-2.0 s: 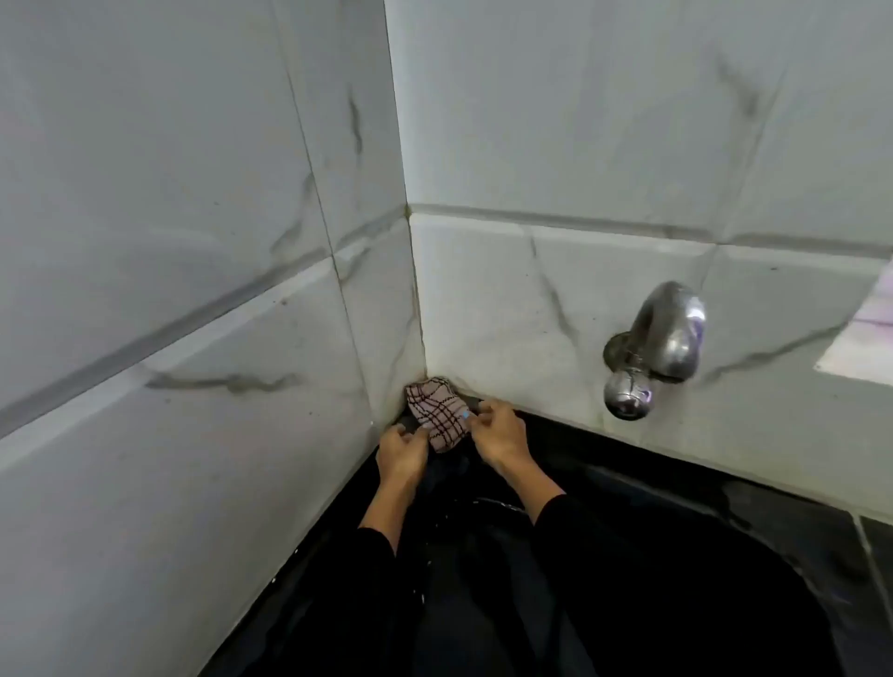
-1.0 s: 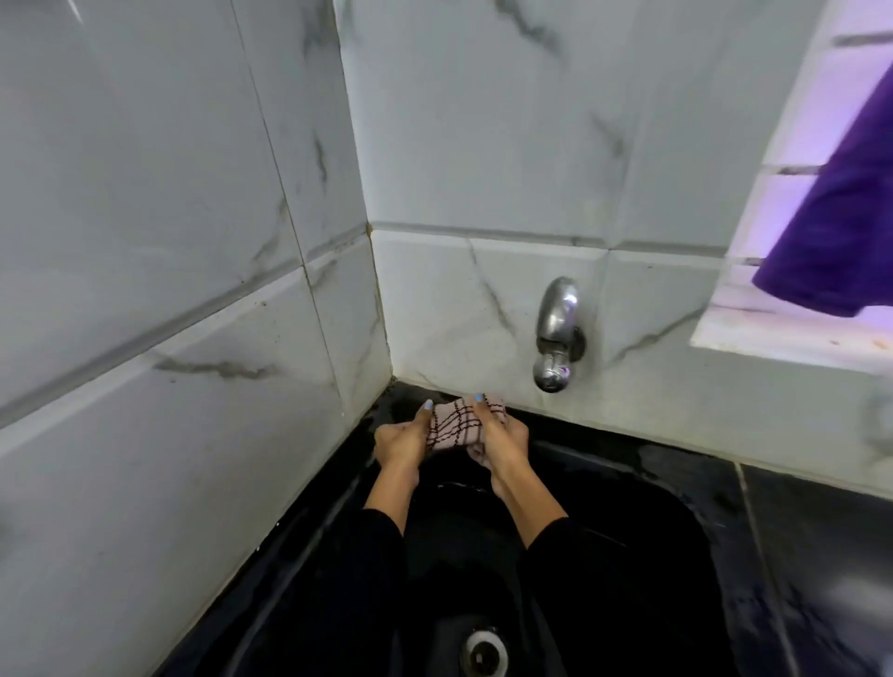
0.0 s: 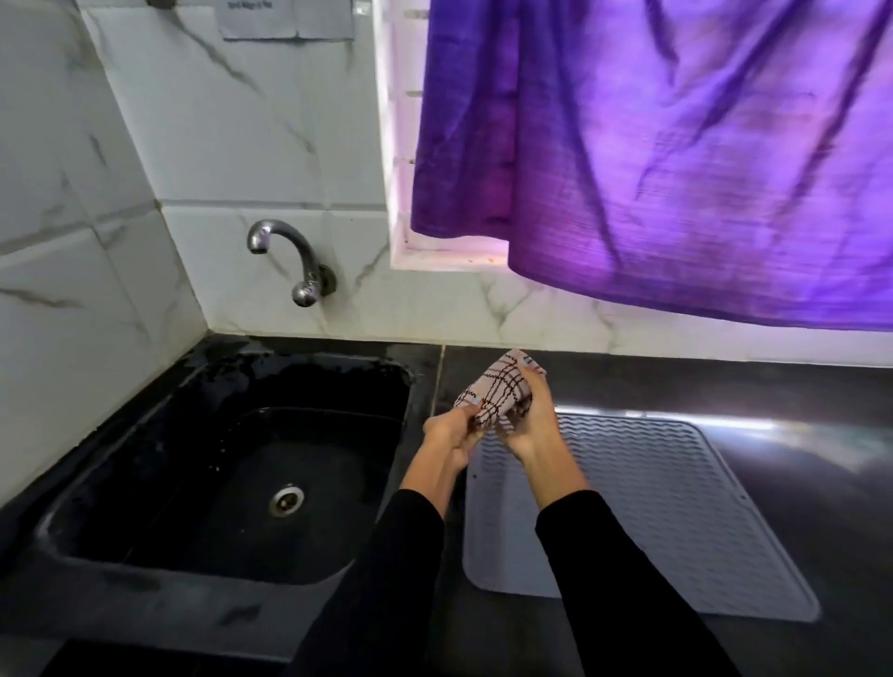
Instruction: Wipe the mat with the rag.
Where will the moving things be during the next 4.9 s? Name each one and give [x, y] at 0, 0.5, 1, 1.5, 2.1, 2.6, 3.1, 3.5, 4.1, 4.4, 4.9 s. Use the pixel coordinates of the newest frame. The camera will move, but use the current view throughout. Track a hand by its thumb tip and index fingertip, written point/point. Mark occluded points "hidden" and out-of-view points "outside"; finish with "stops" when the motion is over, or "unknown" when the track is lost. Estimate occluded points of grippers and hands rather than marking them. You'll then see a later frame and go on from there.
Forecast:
pink checkered rag: [500, 389] [562, 417] [496, 465] [508, 465] [497, 485] [500, 488] [487, 516] [528, 499] [572, 503] [557, 514] [593, 508]
left hand: [483, 408]/[484, 413] [523, 441]/[527, 446] [469, 461]/[471, 453] [466, 478]/[470, 442] [471, 488]/[470, 450] [468, 508]/[468, 467] [468, 511]/[468, 472] [479, 499]/[476, 466] stops
right hand: [506, 361]/[503, 381] [566, 404]/[563, 403] [489, 482]/[502, 465] [510, 473]/[499, 467] [487, 531]/[497, 495] [496, 502]/[510, 489] [491, 529]/[489, 518] [523, 516]/[533, 499] [567, 494]/[556, 499] [553, 535]/[563, 501] [593, 503]/[578, 500]

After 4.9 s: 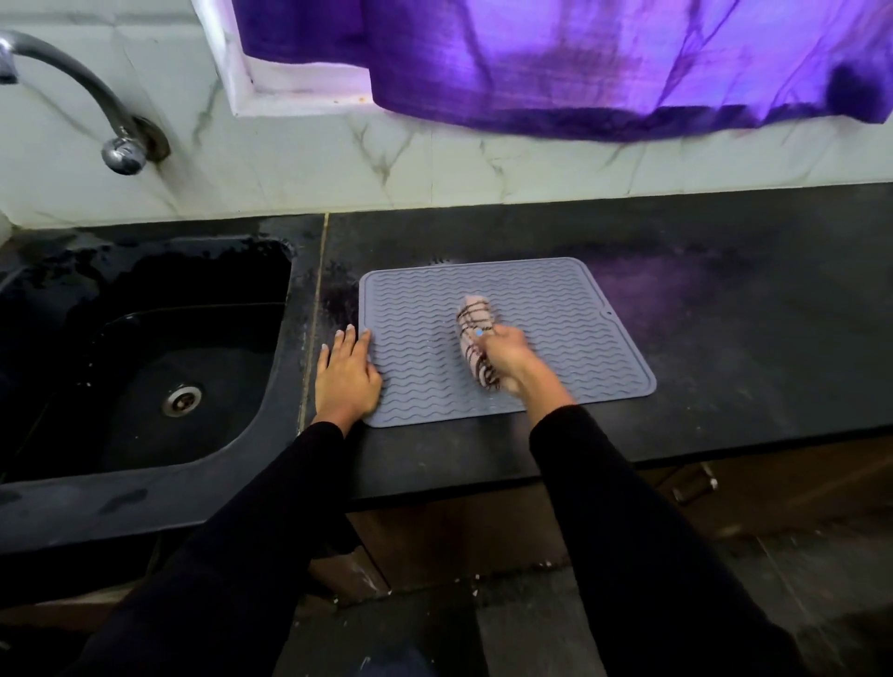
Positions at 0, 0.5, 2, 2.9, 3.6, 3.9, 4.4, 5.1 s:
pink checkered rag: [476, 341] [462, 348] [550, 341] [542, 354] [600, 315] [570, 344] [626, 319] [593, 327]
right hand: [476, 336]/[464, 337] [472, 373]/[472, 338] [560, 352]/[560, 342] [552, 361]/[546, 348] [611, 332]/[615, 311] [569, 376]/[575, 334] [627, 332]/[632, 314] [593, 342]/[592, 321]

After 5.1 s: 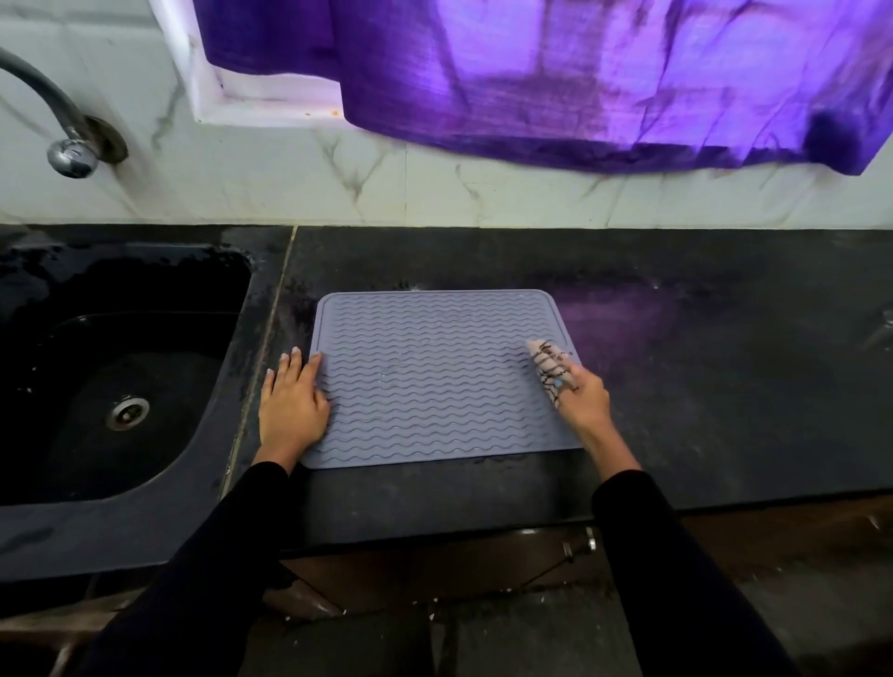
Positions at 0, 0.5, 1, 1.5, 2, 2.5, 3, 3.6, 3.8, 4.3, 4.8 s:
pink checkered rag: [551, 370] [557, 389] [601, 381] [520, 348] [552, 320] [498, 329] [486, 290] [447, 314] [461, 281] [414, 311] [391, 331]
left hand: [317, 387]/[313, 353] [316, 389]/[312, 356] [317, 389]/[313, 355] [313, 384]/[313, 355] [314, 351]/[311, 334] [319, 350]/[315, 326] stops
right hand: [549, 386]/[551, 363] [552, 421]/[569, 379] [597, 379]/[590, 367] [524, 359]/[522, 338] [555, 312]/[552, 314] [503, 350]/[507, 316] [489, 302]/[492, 283] [451, 314]/[440, 302] [455, 279]/[454, 274] [418, 327]/[412, 305] [398, 341]/[399, 319]

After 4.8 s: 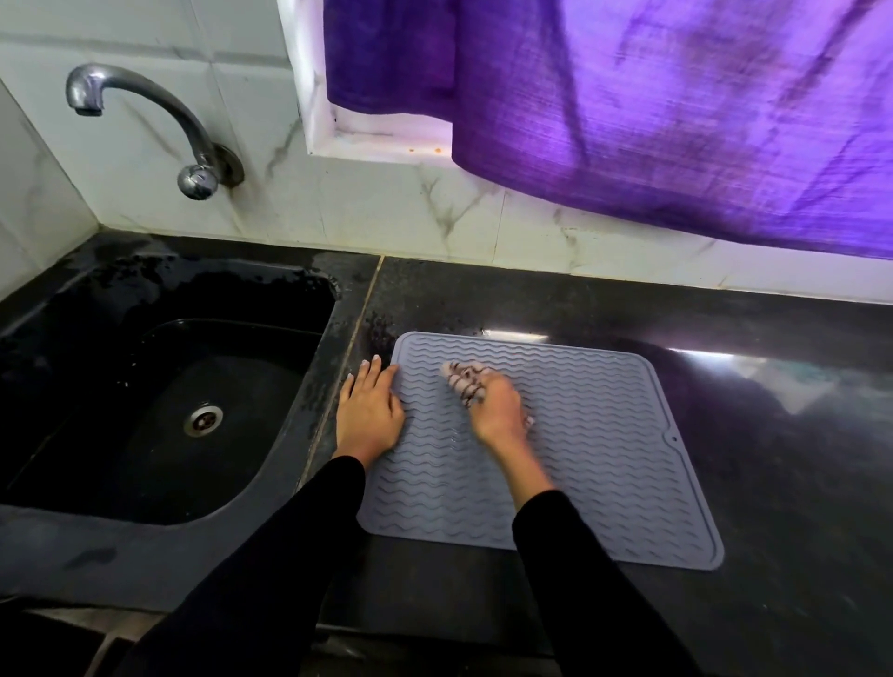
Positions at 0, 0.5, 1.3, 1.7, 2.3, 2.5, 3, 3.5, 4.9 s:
pink checkered rag: [469, 384] [471, 385] [435, 407] [470, 396] [473, 434] [468, 421] [430, 432] [390, 462] [432, 419]
left hand: [392, 396]/[393, 365] [391, 394]/[392, 364] [386, 403]/[385, 373] [380, 415]/[383, 383] [372, 414]/[382, 382] [366, 422]/[380, 383] [363, 428]/[379, 393] [374, 437]/[371, 405] [388, 389]/[385, 364]
right hand: [476, 397]/[479, 371] [474, 396]/[460, 369] [445, 438]/[443, 384] [454, 398]/[457, 400] [464, 434]/[453, 426] [454, 410]/[459, 413] [441, 449]/[442, 421] [395, 461]/[402, 447] [449, 441]/[441, 410]

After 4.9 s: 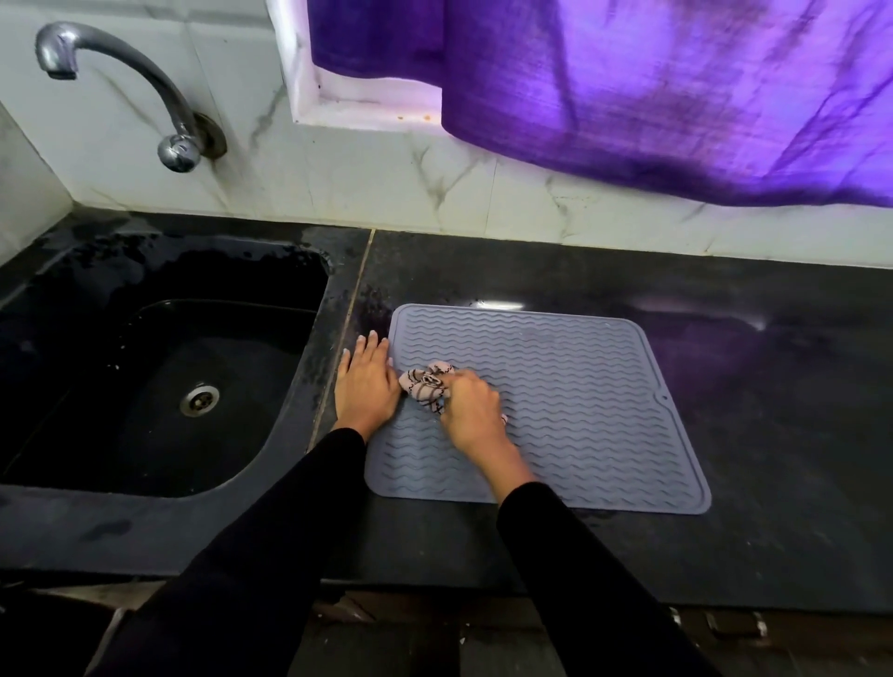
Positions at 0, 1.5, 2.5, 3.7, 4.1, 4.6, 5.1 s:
pink checkered rag: [434, 387] [531, 342] [552, 341] [568, 350] [582, 359] [574, 349] [537, 356]
right hand: [451, 407]/[442, 378] [533, 355]/[532, 320] [541, 346]/[543, 323] [559, 350]/[561, 342] [570, 353]/[574, 347] [550, 348]/[563, 350] [530, 352]/[522, 343]

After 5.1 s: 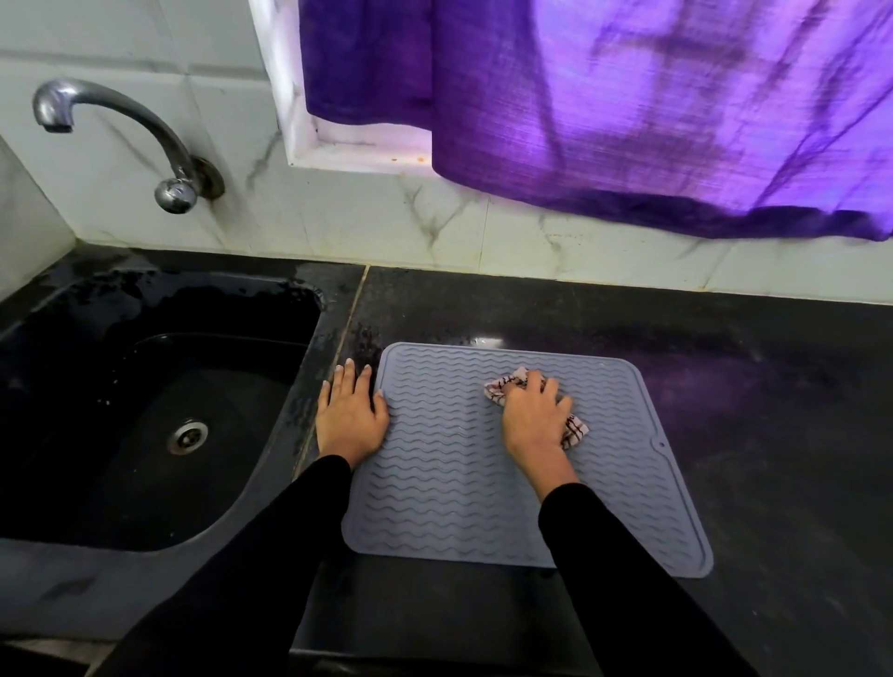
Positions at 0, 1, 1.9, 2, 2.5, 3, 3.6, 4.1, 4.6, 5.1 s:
pink checkered rag: [527, 399] [494, 398] [478, 416] [474, 411] [483, 445] [470, 437] [465, 469] [431, 444] [424, 465] [405, 501]
left hand: [378, 394]/[364, 368] [377, 392]/[365, 366] [378, 396]/[366, 368] [375, 398]/[363, 372] [360, 428]/[360, 395] [359, 451]/[369, 415] [358, 459]/[369, 420] stops
right hand: [520, 395]/[512, 385] [483, 408]/[481, 386] [471, 423]/[457, 405] [468, 425]/[458, 410] [470, 449]/[465, 439] [453, 437]/[458, 435] [455, 474]/[445, 460] [418, 435]/[425, 434] [407, 472]/[402, 455] [378, 498]/[380, 477]

